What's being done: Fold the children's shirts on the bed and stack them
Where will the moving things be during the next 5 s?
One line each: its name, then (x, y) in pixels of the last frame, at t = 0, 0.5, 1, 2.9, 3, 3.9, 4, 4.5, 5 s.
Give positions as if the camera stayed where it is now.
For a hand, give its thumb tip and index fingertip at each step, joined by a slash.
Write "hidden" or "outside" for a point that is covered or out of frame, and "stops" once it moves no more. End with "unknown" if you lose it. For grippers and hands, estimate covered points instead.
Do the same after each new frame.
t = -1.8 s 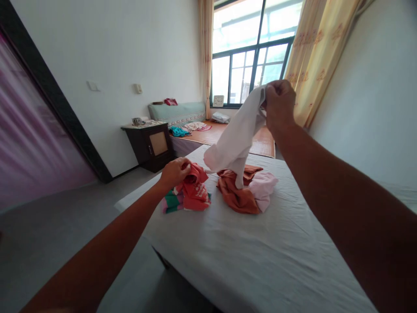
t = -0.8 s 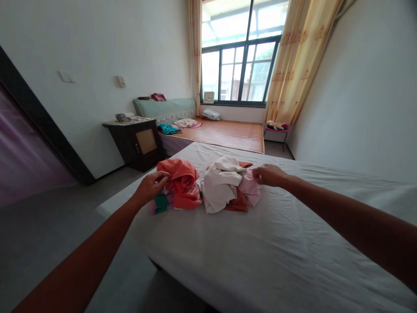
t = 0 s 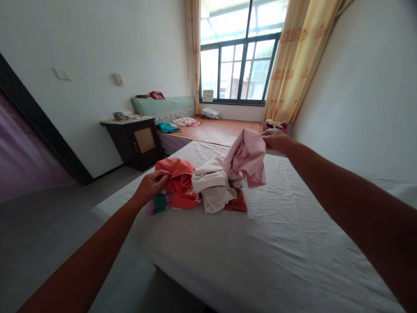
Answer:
light pink T-shirt: (248, 156) (245, 178) (250, 167) hidden (228, 177) (254, 170) stops
white shirt: (213, 184) (213, 184) (213, 184) (208, 185) (202, 178) (202, 174) (202, 174) hidden hidden
coral red shirt: (179, 182) (179, 181) (178, 182) (188, 169) (193, 158) (185, 172) (185, 172) hidden hidden
green and pink striped shirt: (160, 203) (160, 203) (160, 203) (176, 194) (175, 191) (167, 206) (174, 193) (199, 212) (194, 188)
rust brown shirt: (237, 202) (237, 202) (237, 202) hidden (222, 191) hidden hidden hidden hidden
left hand: (169, 177)/(170, 176) (169, 179)/(169, 178) (170, 179)/(171, 178) (188, 172)/(187, 166) (192, 146)/(191, 146) (168, 200)/(166, 200) (171, 187)/(168, 187) (189, 138)/(186, 138) (190, 149)/(189, 151)
right hand: (256, 136)/(260, 136) (252, 180)/(241, 174) (250, 136)/(251, 136) unknown

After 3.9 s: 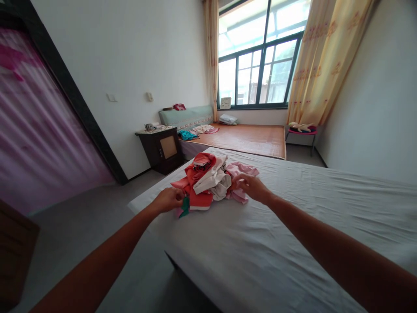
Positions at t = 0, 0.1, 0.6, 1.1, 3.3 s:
light pink T-shirt: (242, 177) (242, 177) (242, 177) (242, 177) (318, 202)
green and pink striped shirt: (184, 206) (190, 195) (209, 213) (207, 191) (198, 179)
left hand: (185, 200)/(183, 201) (187, 189)/(185, 189) (201, 147)/(198, 148) (203, 156)/(202, 158) (253, 186)/(257, 183)
right hand: (240, 185)/(234, 182) (237, 188)/(230, 188) (228, 171)/(223, 166) unknown

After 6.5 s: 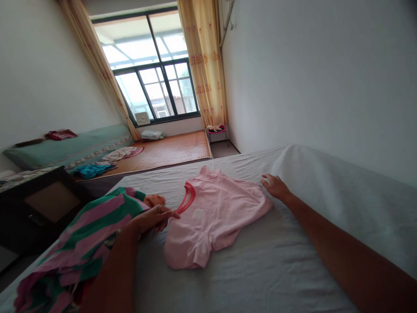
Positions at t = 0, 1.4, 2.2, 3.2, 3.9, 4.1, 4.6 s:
light pink T-shirt: (215, 211) (211, 202) (213, 204) (221, 228) (225, 221) (226, 226) (232, 226)
left hand: (177, 214)/(179, 222) (188, 180)/(189, 176) (176, 222)/(177, 222) (170, 274)/(171, 278) (174, 243)/(179, 243) (187, 208)/(193, 206) (195, 218)/(197, 205)
right hand: (261, 180)/(260, 179) (244, 174)/(239, 171) (247, 188)/(246, 191) (288, 241)/(286, 245) (280, 208)/(275, 216) (247, 191)/(242, 190) (251, 178)/(251, 173)

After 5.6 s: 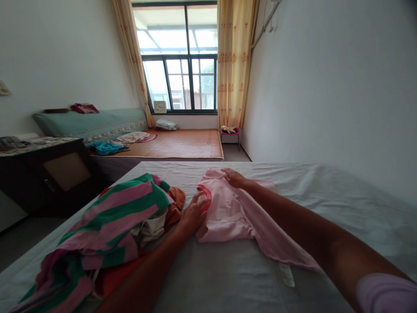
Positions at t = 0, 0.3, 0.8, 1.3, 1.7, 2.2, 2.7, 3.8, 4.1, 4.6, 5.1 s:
light pink T-shirt: (238, 213) (244, 212) (244, 213) (244, 213) (250, 216) (257, 233) (243, 206) stops
left hand: (204, 212)/(212, 202) (195, 210)/(205, 206) (206, 213)/(210, 209) (220, 228)/(224, 224) (213, 244)/(211, 237) (216, 281)/(228, 275) (206, 199)/(206, 195) (211, 212)/(210, 198) (214, 213)/(213, 201) (215, 212)/(212, 204) (221, 212)/(219, 206)

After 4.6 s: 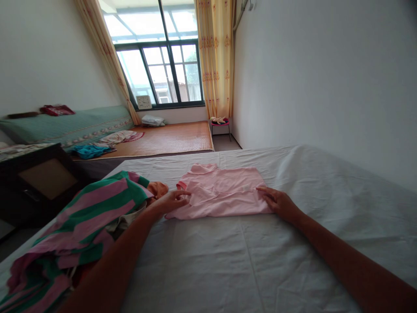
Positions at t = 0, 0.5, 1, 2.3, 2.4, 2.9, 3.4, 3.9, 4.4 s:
light pink T-shirt: (222, 192) (221, 192) (222, 191) (227, 198) stops
left hand: (191, 201)/(192, 195) (195, 201)/(197, 195) (184, 191)/(189, 179) (211, 214)/(217, 203) (215, 219)/(220, 204) (209, 215)/(209, 201) (202, 212)/(202, 199) (203, 215)/(210, 205) (199, 214)/(204, 203)
right hand: (264, 198)/(255, 189) (264, 198)/(256, 189) (267, 191)/(260, 180) (259, 212)/(243, 201) (246, 221)/(239, 202) (257, 211)/(250, 196) (238, 201)/(231, 191) (241, 174)/(239, 170) unknown

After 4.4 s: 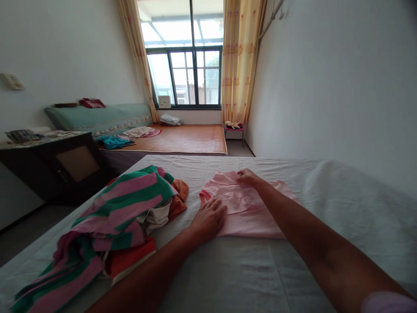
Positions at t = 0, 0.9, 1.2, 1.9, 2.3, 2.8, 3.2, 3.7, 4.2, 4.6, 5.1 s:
light pink T-shirt: (248, 207) (248, 210) (248, 211) (247, 210) (246, 211) (246, 209) (243, 210) (238, 210) (254, 215) (259, 212) (255, 215)
left hand: (223, 218)/(228, 207) (209, 206)/(218, 204) (212, 205)/(221, 203) (219, 206)/(221, 207) (218, 205)/(219, 206) (224, 209)/(223, 212) (224, 213)/(219, 218) (204, 193)/(206, 184) (206, 208)/(223, 206) (215, 200)/(222, 198) (220, 216)/(229, 220)

